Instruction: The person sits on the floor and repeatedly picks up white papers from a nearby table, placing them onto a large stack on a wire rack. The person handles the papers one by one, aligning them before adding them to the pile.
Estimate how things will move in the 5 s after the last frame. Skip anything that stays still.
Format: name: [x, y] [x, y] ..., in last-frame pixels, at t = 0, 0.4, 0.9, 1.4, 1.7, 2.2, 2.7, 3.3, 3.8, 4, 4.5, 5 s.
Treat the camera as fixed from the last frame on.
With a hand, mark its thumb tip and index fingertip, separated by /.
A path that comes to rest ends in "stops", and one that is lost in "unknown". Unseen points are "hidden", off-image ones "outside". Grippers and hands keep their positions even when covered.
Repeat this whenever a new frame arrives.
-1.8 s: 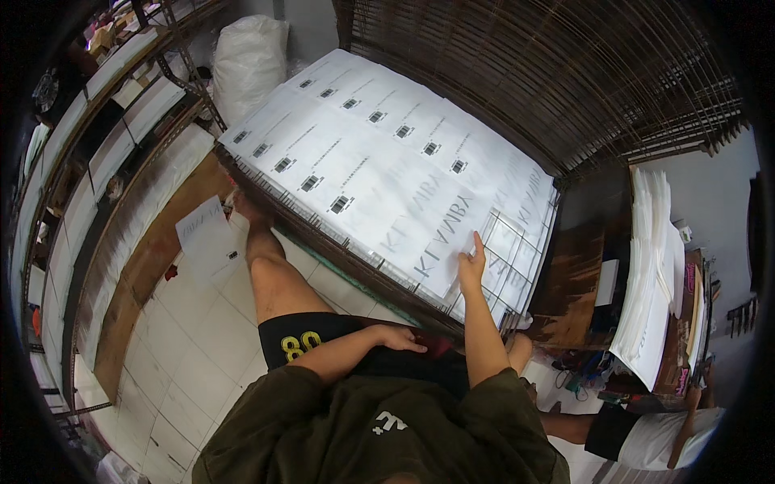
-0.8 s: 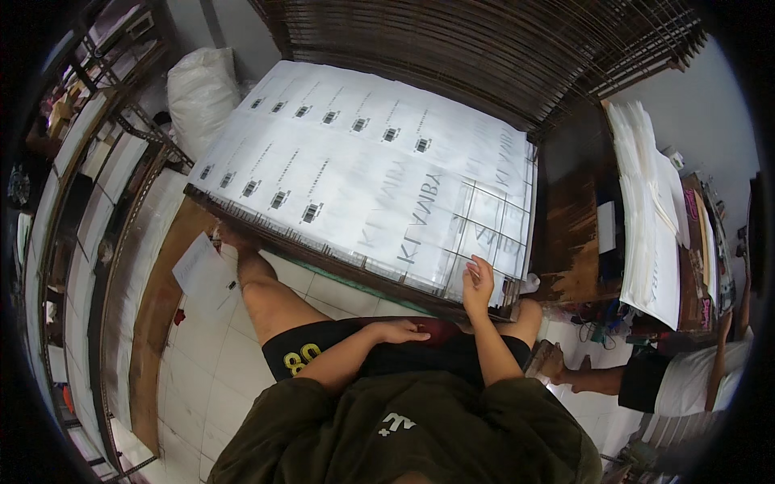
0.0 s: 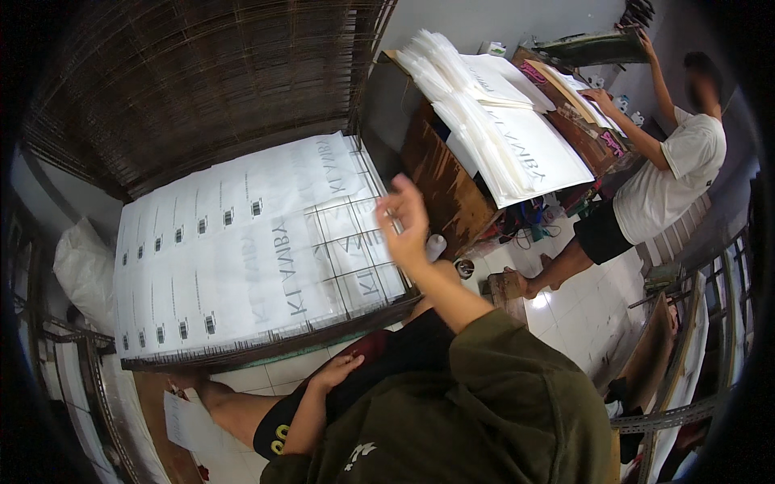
white KLAMBY printed sheet: [579, 96] [579, 96] [552, 112] [349, 60] [232, 251] [241, 277] [289, 282] [290, 278] [294, 276] [296, 277] [293, 277] [274, 281]
right hand: [380, 210]/[396, 181] [529, 103]/[541, 116] [525, 91]/[534, 104] [408, 4]/outside [257, 86]/[235, 57] [347, 169]/[319, 132] [361, 262]/[354, 232] [359, 264]/[352, 233] [358, 265]/[353, 237] [359, 265]/[352, 238] [356, 261]/[349, 239] [351, 260]/[351, 235]

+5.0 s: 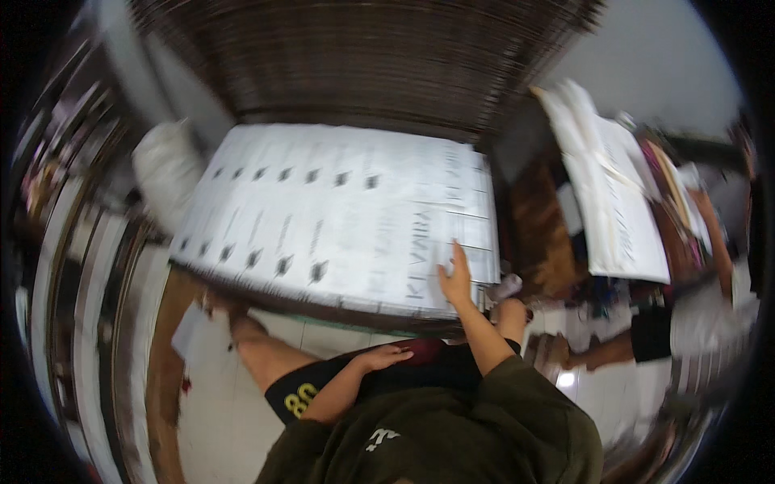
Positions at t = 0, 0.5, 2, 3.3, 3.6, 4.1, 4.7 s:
white KLAMBY printed sheet: [693, 206] [693, 206] [402, 229] [408, 260] stops
right hand: [440, 265]/[450, 242] [647, 185]/[641, 201] [504, 228]/[502, 190] [478, 263]/[478, 235] [477, 261]/[479, 233] [479, 264]/[479, 242] [483, 261]/[487, 245]

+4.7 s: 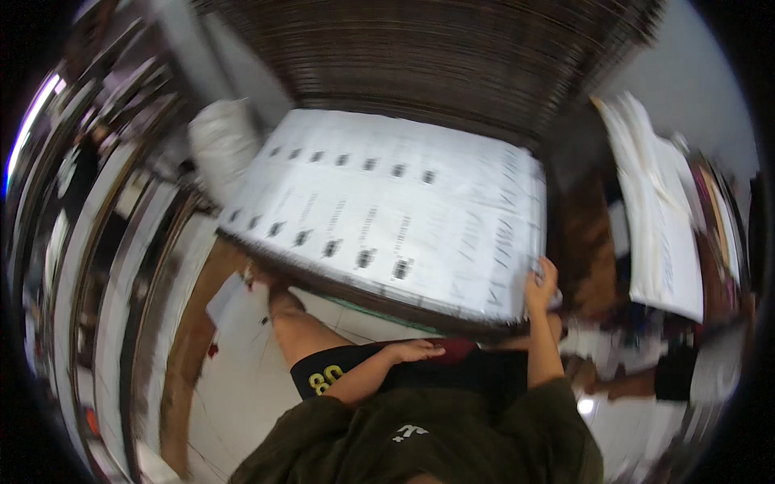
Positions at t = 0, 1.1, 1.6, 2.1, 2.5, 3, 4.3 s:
white KLAMBY printed sheet: hidden [741, 241] [741, 241] [741, 241] [698, 225] [650, 189] [510, 197]
left hand: [446, 352]/[438, 358] [436, 350]/[424, 357] [436, 353]/[420, 358] [436, 352]/[424, 359] [442, 363]/[424, 363] [439, 175]/[509, 191] [452, 221]/[451, 209]
right hand: [532, 273]/[539, 258] [546, 285]/[556, 274] [688, 279]/[688, 274] [733, 281]/[722, 280] [709, 236]/[712, 229] [715, 251]/[718, 196] [547, 247]/[553, 233]

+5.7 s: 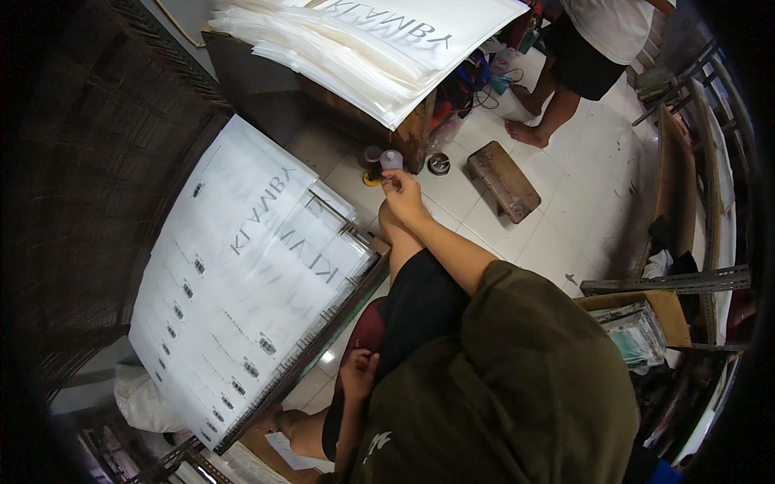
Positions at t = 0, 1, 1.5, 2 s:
right hand: [384, 185]/[382, 175] [369, 194]/[367, 186] [403, 45]/[397, 26] outside

